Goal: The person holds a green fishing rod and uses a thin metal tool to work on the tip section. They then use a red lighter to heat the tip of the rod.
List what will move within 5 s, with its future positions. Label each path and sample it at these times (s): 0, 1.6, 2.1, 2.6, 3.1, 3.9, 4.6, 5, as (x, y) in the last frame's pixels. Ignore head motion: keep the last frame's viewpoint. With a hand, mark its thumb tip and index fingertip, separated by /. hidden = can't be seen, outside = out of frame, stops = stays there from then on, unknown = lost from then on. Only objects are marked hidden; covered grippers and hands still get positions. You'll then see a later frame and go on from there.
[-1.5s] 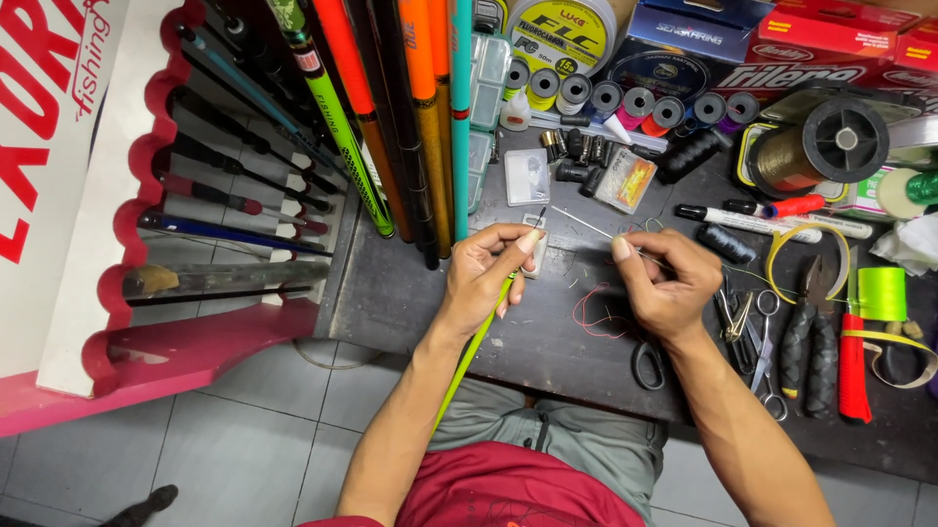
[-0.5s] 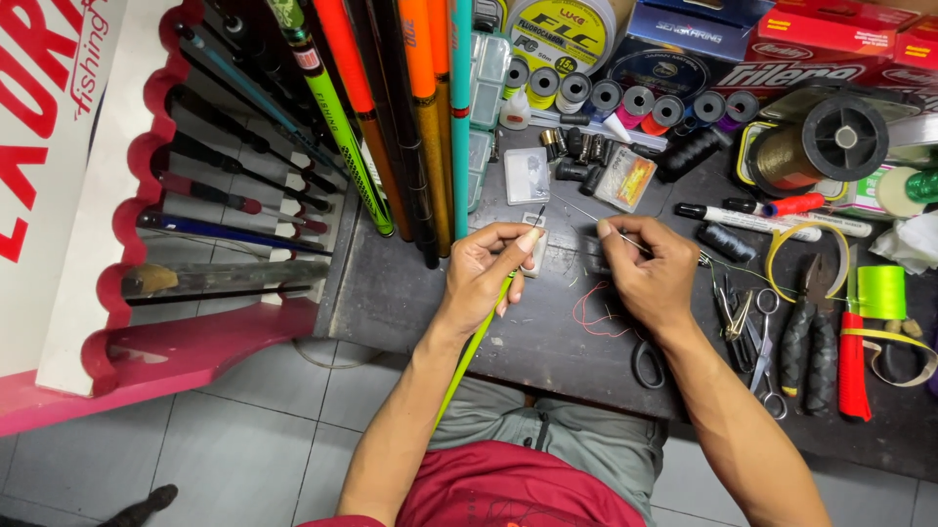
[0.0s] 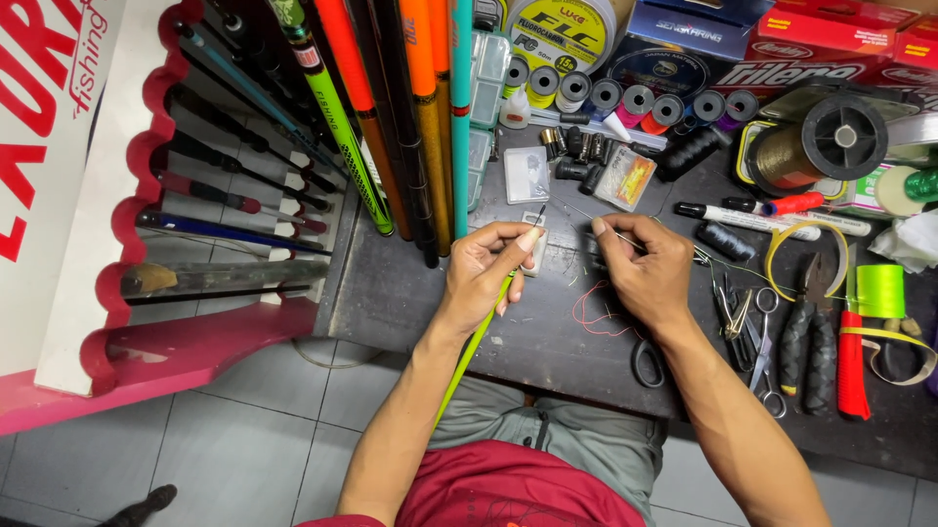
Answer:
right hand: (600, 227)/(599, 224) (611, 239)/(614, 240) (600, 225)/(601, 225) (610, 226)/(609, 226) (610, 242)/(613, 242) (607, 224)/(607, 224) (614, 225)/(611, 225) (615, 242)/(619, 242)

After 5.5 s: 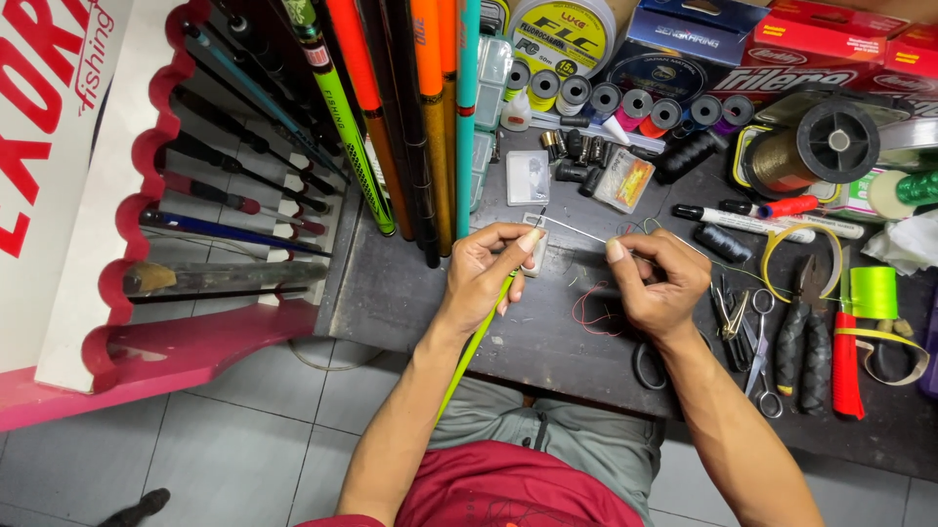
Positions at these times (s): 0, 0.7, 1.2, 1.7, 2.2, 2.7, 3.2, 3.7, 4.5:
thin metal needle tool: (595, 237) (594, 221) (603, 220) (597, 235) (607, 218) (597, 220) (602, 218) (598, 233) (602, 217)
right hand: (611, 241)/(615, 242) (601, 225)/(601, 226) (616, 228)/(618, 230) (612, 243)/(617, 243) (621, 226)/(623, 226) (603, 225)/(604, 225) (614, 225)/(615, 227) (611, 242)/(616, 241) (615, 224)/(615, 225)

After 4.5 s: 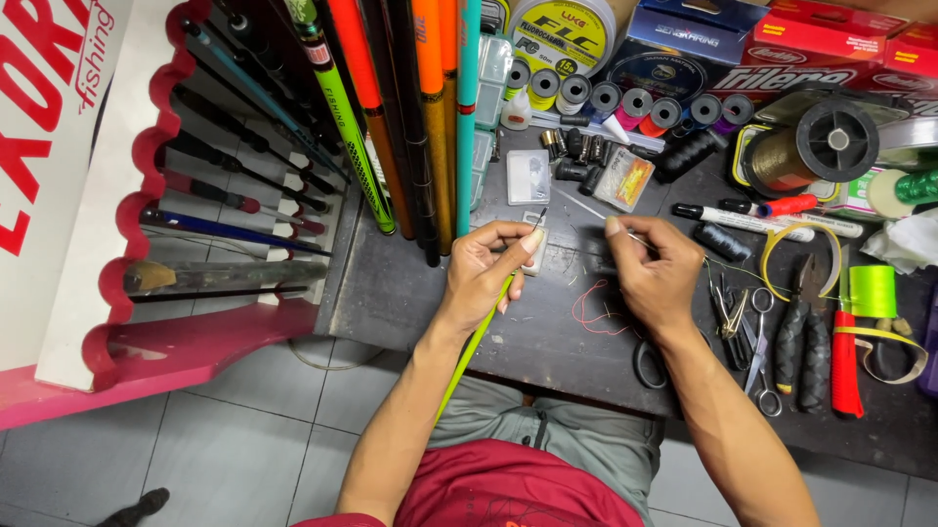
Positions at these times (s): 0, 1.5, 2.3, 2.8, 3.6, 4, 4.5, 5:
green fishing rod: (485, 324) (484, 324) (484, 324) (483, 328) (480, 334) (484, 335) (512, 340) (519, 356)
thin metal needle tool: (601, 217) (594, 239) (615, 213) (622, 202) (603, 219) (603, 206) stops
left hand: (532, 239)/(534, 233) (531, 240)/(534, 234) (531, 239)/(533, 233) (530, 242)/(533, 236) (531, 244)/(534, 239) (533, 244)/(538, 241) (580, 248)/(583, 247) (598, 244)/(611, 239)
right hand: (614, 223)/(614, 225) (611, 243)/(614, 246) (634, 222)/(632, 227) (633, 216)/(635, 219) (598, 239)/(613, 262) (563, 314)/(565, 329) (503, 363)/(503, 351) (528, 339)/(523, 352)

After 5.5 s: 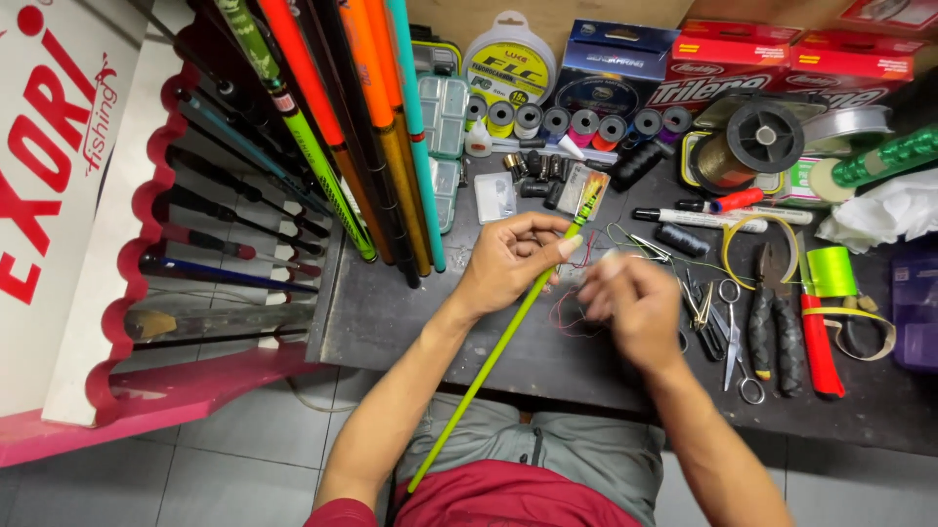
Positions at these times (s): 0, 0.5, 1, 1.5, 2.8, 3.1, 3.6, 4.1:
green fishing rod: (503, 341) (527, 329) (529, 325) (530, 322) (525, 334) (525, 335) (524, 318) (510, 320)
left hand: (572, 247)/(573, 227) (610, 232)/(609, 210) (601, 237)/(601, 221) (601, 237)/(601, 219) (600, 244)/(614, 205) (599, 246)/(613, 205) (592, 226)/(598, 181) (581, 213)/(580, 179)
right hand: (605, 258)/(587, 276) (637, 189)/(624, 181) (628, 200)/(613, 198) (644, 197)/(615, 192) (638, 198)/(620, 199) (640, 196)/(622, 197) (717, 173)/(690, 175) (896, 264)/(868, 276)

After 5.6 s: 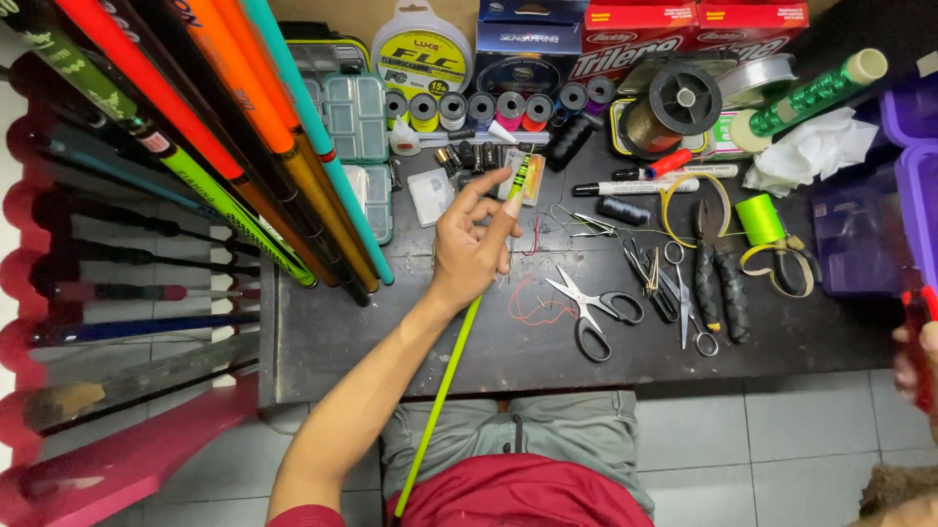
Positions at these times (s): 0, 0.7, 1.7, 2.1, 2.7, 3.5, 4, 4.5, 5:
green fishing rod: (462, 337) (459, 317) (462, 303) (463, 298) (468, 299) stops
red utility knife: (922, 337) (636, 143) (592, 167) (572, 185) (567, 185) stops
left hand: (516, 205)/(513, 174) (505, 195)/(515, 181) (505, 195)/(518, 184) (509, 199)/(528, 187) (517, 206)/(536, 193) (517, 205)/(534, 192) (518, 208)/(535, 195) (517, 218)/(535, 208) (521, 214)/(539, 201)
right hand: (917, 326)/(885, 321) (650, 144)/(624, 169) (582, 173)/(576, 154) (556, 196)/(550, 174) (557, 196)/(550, 174) (558, 197)/(550, 172) (560, 192)/(553, 179) stops

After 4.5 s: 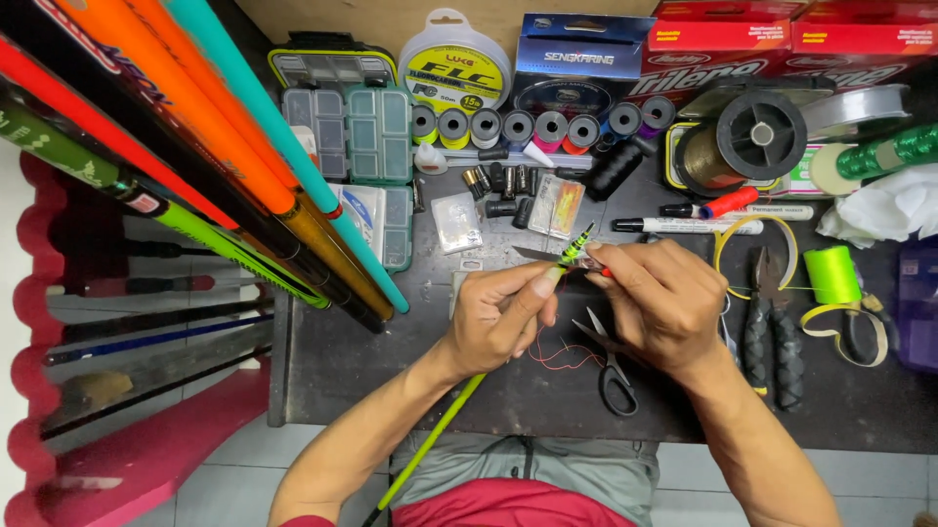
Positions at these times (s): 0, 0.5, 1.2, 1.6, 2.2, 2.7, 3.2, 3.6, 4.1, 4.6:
green fishing rod: (482, 375) (485, 376) (487, 378) (490, 381) (490, 382) (513, 389) (505, 387) (495, 380) stops
red utility knife: (602, 269) (603, 270) (645, 274) (646, 280) (664, 269) (667, 260) (640, 268) (623, 260) stops
left hand: (542, 283)/(565, 270) (548, 282)/(569, 266) (557, 282)/(577, 261) (567, 287)/(584, 266) (561, 285)/(582, 270) (581, 316)/(583, 311) (577, 293)/(582, 288) (561, 282)/(577, 267) stops
right hand: (597, 268)/(593, 257) (593, 267)/(590, 255) (601, 261)/(595, 244) (598, 258)/(605, 274) (615, 259)/(612, 242) (618, 252)/(617, 256) (599, 258)/(597, 249) stops

